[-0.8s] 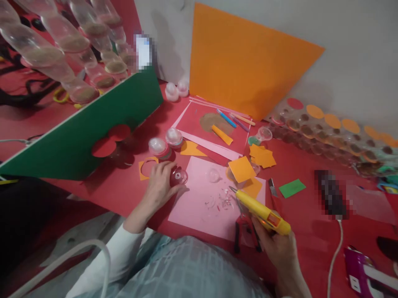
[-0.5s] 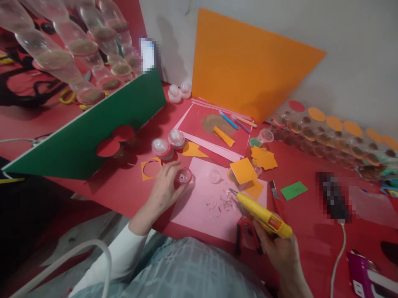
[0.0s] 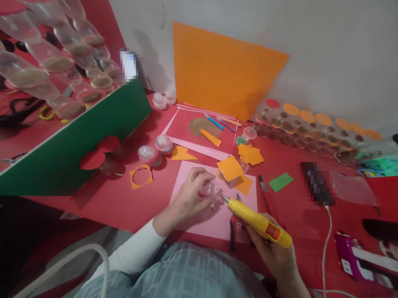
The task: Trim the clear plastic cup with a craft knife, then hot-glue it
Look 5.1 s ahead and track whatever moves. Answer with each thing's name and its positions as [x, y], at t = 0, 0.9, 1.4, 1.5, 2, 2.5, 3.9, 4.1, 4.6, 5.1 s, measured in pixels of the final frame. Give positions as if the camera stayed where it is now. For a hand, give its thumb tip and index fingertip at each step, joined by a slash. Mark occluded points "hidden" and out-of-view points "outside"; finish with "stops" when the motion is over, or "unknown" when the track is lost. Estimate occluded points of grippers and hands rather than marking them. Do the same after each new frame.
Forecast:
clear plastic cup: [208, 190] [216, 192] [218, 193] [218, 193] [216, 191] stops
yellow hot glue gun: [259, 223] [253, 213] [252, 212] [252, 212] [254, 211] [253, 213] [254, 213] [255, 215] [265, 216] [261, 213]
left hand: [212, 192]/[216, 179] [221, 197]/[221, 186] [224, 198]/[224, 190] [224, 199]/[223, 191] [219, 196]/[221, 187] [222, 197]/[222, 190] [221, 198]/[222, 190] [222, 197]/[220, 188] [225, 199]/[219, 183] [229, 203]/[221, 184]
right hand: [249, 224]/[248, 219] [246, 219]/[242, 215] [246, 218]/[244, 218] [246, 217]/[243, 217] [246, 220]/[241, 219] [246, 221]/[242, 218] [245, 222]/[241, 219] [248, 224]/[244, 219] [251, 223]/[249, 223] [248, 220]/[248, 234]

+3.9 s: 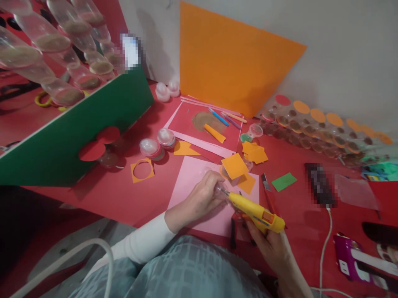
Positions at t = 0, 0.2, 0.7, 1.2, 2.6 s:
yellow hot glue gun: [256, 212] [258, 214] [268, 216] [264, 212] [259, 211]
left hand: [224, 196]/[225, 187] [225, 195]/[224, 186] [229, 197]/[223, 180] [233, 202]/[224, 182] [233, 207]/[227, 187]
right hand: [247, 221]/[243, 217] [250, 222]/[246, 218] [253, 222]/[251, 222] [251, 219]/[249, 233] [247, 218]/[249, 235]

